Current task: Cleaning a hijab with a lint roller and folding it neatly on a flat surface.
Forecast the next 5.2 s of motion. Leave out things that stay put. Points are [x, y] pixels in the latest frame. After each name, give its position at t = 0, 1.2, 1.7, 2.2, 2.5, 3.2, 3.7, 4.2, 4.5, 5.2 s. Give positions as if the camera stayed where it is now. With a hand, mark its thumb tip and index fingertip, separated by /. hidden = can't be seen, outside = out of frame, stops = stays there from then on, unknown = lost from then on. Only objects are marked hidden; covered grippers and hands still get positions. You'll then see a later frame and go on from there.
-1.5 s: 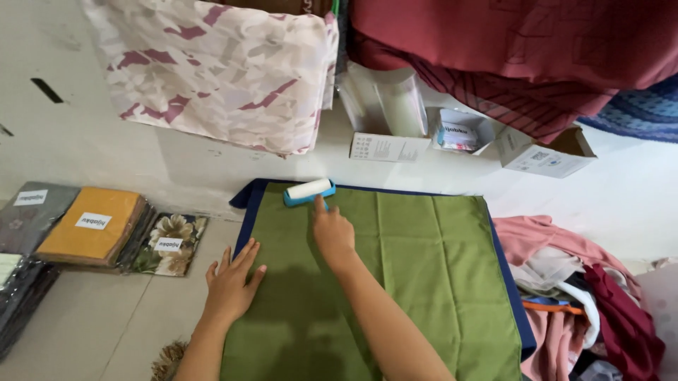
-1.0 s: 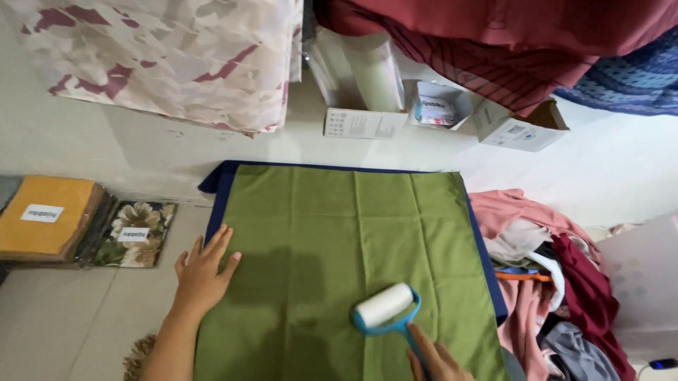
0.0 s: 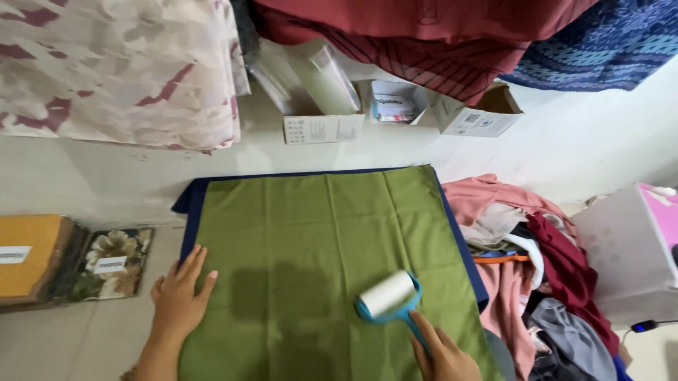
blue-handled lint roller: [395, 306] [456, 303] [398, 173] [473, 304] [447, 208] [477, 260] [563, 103] [527, 95] [517, 106] [517, 106]
left hand: [214, 278]/[203, 251] [217, 278]/[205, 253] [213, 278]/[201, 253] [209, 280]/[199, 254] [208, 282]/[199, 258] [210, 279]/[199, 254] [219, 263]/[208, 236] [213, 249]/[202, 227] [144, 288]/[152, 296] [185, 379]/outside
right hand: [414, 339]/[414, 310] [467, 335]/[471, 309] [406, 190]/[412, 173] [489, 338]/[491, 311] [456, 231]/[461, 214] [489, 285]/[493, 265] [581, 137]/[584, 117] [555, 90]/[565, 79] [535, 237]/[521, 241] [475, 331]/[465, 324]

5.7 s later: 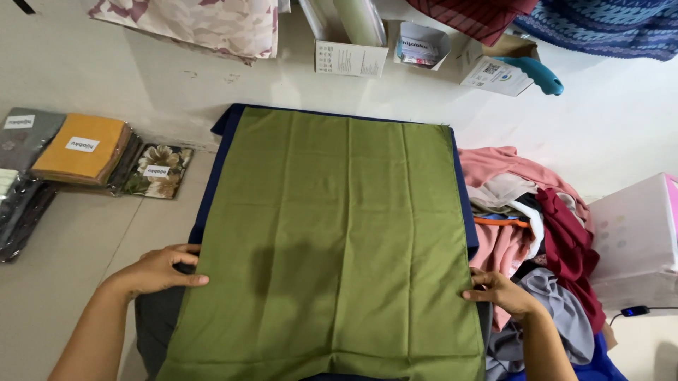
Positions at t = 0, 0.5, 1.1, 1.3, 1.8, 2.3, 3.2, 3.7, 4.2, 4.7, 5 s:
blue-handled lint roller: [528, 68] [528, 68] [528, 68] [528, 68] [528, 68] [528, 68] [528, 68] [528, 68] [532, 35] [303, 202] [229, 140]
olive green hijab: [339, 246] [334, 244] [343, 197] [337, 182] [336, 171] [339, 155] [342, 188] [337, 198] stops
left hand: [206, 284]/[203, 276] [182, 256]/[183, 269] [202, 71]/[202, 75] [226, 84]/[222, 88] [244, 112]/[236, 115] [308, 131]/[306, 113] [286, 170]/[281, 148] [222, 178]/[209, 158] [214, 186]/[207, 173] [210, 190]/[207, 178] [203, 182]/[206, 177]
right hand: [464, 298]/[460, 296] [496, 276]/[483, 271] [509, 105]/[506, 107] [480, 110]/[478, 115] [452, 132]/[456, 134] [363, 136]/[365, 123] [392, 181]/[398, 158] [557, 110]/[549, 111] [546, 78]/[560, 47] [337, 221]/[330, 199] [247, 161]/[243, 145]

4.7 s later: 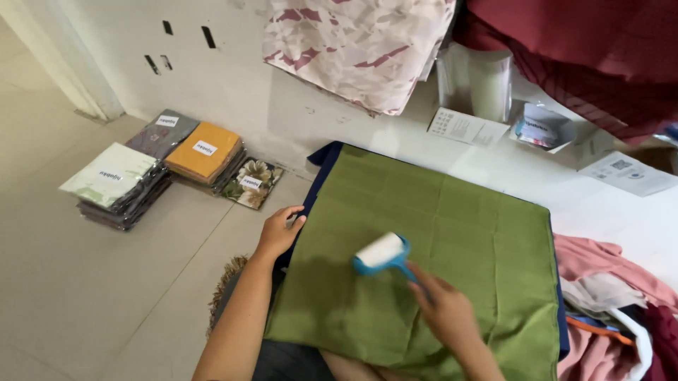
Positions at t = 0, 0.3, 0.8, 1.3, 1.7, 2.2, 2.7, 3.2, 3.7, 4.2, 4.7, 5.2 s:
blue-handled lint roller: [387, 259] [331, 182] [387, 286] [383, 166] [400, 231] [429, 224] [431, 222] [473, 287] [462, 192] [503, 327] [502, 202] [528, 347]
left hand: [302, 221]/[301, 210] [298, 214]/[301, 209] [317, 215]/[317, 202] [328, 216]/[324, 198] [325, 220]/[322, 195] [323, 225]/[318, 202] [320, 226]/[316, 202] stops
right hand: [415, 288]/[414, 264] [341, 205]/[341, 189] [404, 324]/[403, 301] [384, 187]/[391, 172] [406, 265]/[415, 242] [431, 254]/[444, 234] [431, 254]/[445, 233] [476, 328]/[493, 304] [463, 216]/[476, 199] [508, 373]/[526, 348] [504, 223]/[517, 210] outside/[556, 367]

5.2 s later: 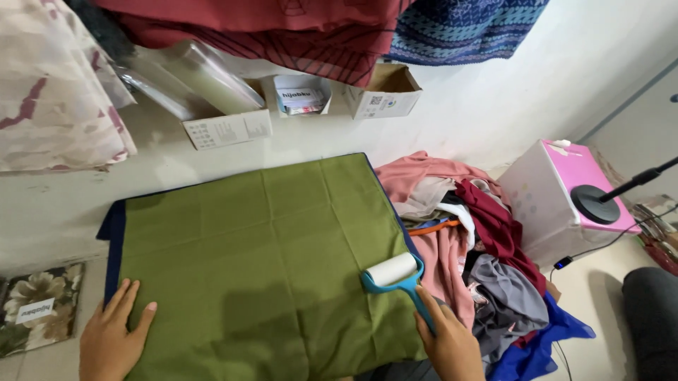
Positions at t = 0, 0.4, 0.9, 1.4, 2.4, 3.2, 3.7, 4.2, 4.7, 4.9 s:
blue-handled lint roller: [397, 280] [364, 191] [374, 191] [430, 234] [402, 91] stops
olive green hijab: [267, 273] [267, 273] [267, 273] [267, 273] [267, 273] [282, 294] [270, 263] [272, 242] [269, 246] [266, 251]
left hand: [153, 308]/[135, 287] [153, 308]/[135, 286] [155, 308]/[137, 286] [148, 306]/[130, 287] [117, 374]/outside outside [43, 294]/[52, 281] [111, 190]/[105, 196] [135, 203]/[120, 203] [106, 230]/[88, 230]
right hand: [416, 317]/[418, 287] [376, 214]/[380, 195] [397, 219]/[393, 191] [470, 263]/[462, 231] [432, 260]/[429, 268] [427, 304]/[419, 299] [449, 187]/[440, 190] [375, 147]/[379, 152] [369, 158]/[376, 161] [393, 179]/[399, 180]

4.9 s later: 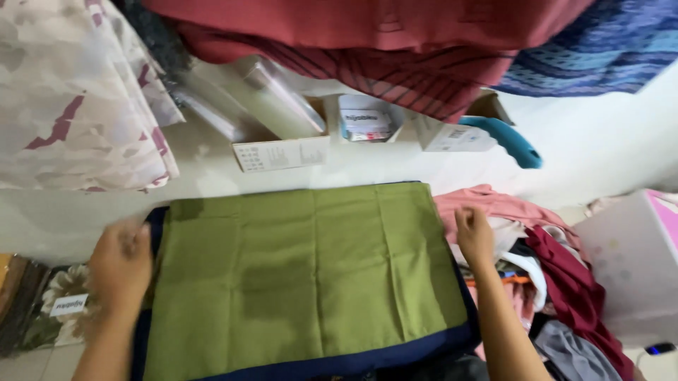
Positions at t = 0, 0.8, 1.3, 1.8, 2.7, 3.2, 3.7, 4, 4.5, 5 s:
blue-handled lint roller: [499, 131] [499, 131] [499, 131] [510, 94] [203, 259] [307, 298] [269, 219] [346, 352] [323, 202] [383, 335]
left hand: [146, 237]/[129, 235] [142, 331]/[131, 333] [143, 334]/[129, 324] [152, 346]/[142, 331] [171, 309]/[164, 283] [186, 310]/[173, 284] [184, 308]/[169, 283] [188, 312]/[175, 286] [189, 311]/[175, 285] [186, 316]/[171, 289]
right hand: [457, 215]/[463, 217] [472, 303]/[483, 303] [546, 237]/[565, 235] [513, 145]/[533, 105] [229, 283]/[220, 261] [329, 338]/[323, 309] [286, 253]/[283, 226] outside/[365, 367] [331, 232]/[334, 208] outside/[403, 355]

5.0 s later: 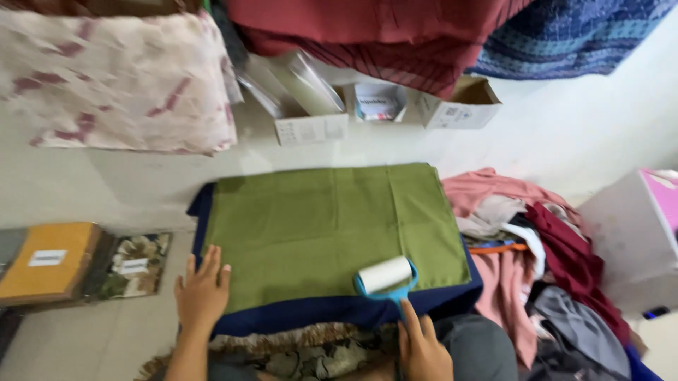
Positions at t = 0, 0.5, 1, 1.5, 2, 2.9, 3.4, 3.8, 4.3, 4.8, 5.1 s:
blue-handled lint roller: [389, 285] [393, 197] [421, 233] [440, 229] [424, 181] [507, 84] [477, 108] stops
olive green hijab: [333, 233] [333, 233] [333, 233] [333, 233] [333, 233] [333, 233] [333, 233] [333, 233] [321, 229] [323, 261] [315, 259]
left hand: [228, 269]/[216, 248] [225, 271]/[213, 250] [226, 271]/[213, 248] [224, 273]/[211, 252] [221, 270]/[208, 250] [228, 262]/[217, 242] [224, 287]/[220, 276] [190, 323]/[199, 304] [190, 283]/[184, 281] [145, 298]/[141, 292] [183, 250]/[166, 244]
right hand: [402, 324]/[405, 298] [396, 223]/[403, 203] [430, 266]/[434, 243] [446, 261]/[453, 239] [436, 207]/[439, 187] [525, 122]/[528, 101] [524, 157]/[526, 137] [467, 298]/[457, 278] [452, 277]/[449, 269] [488, 275]/[487, 266] [449, 222]/[448, 213]

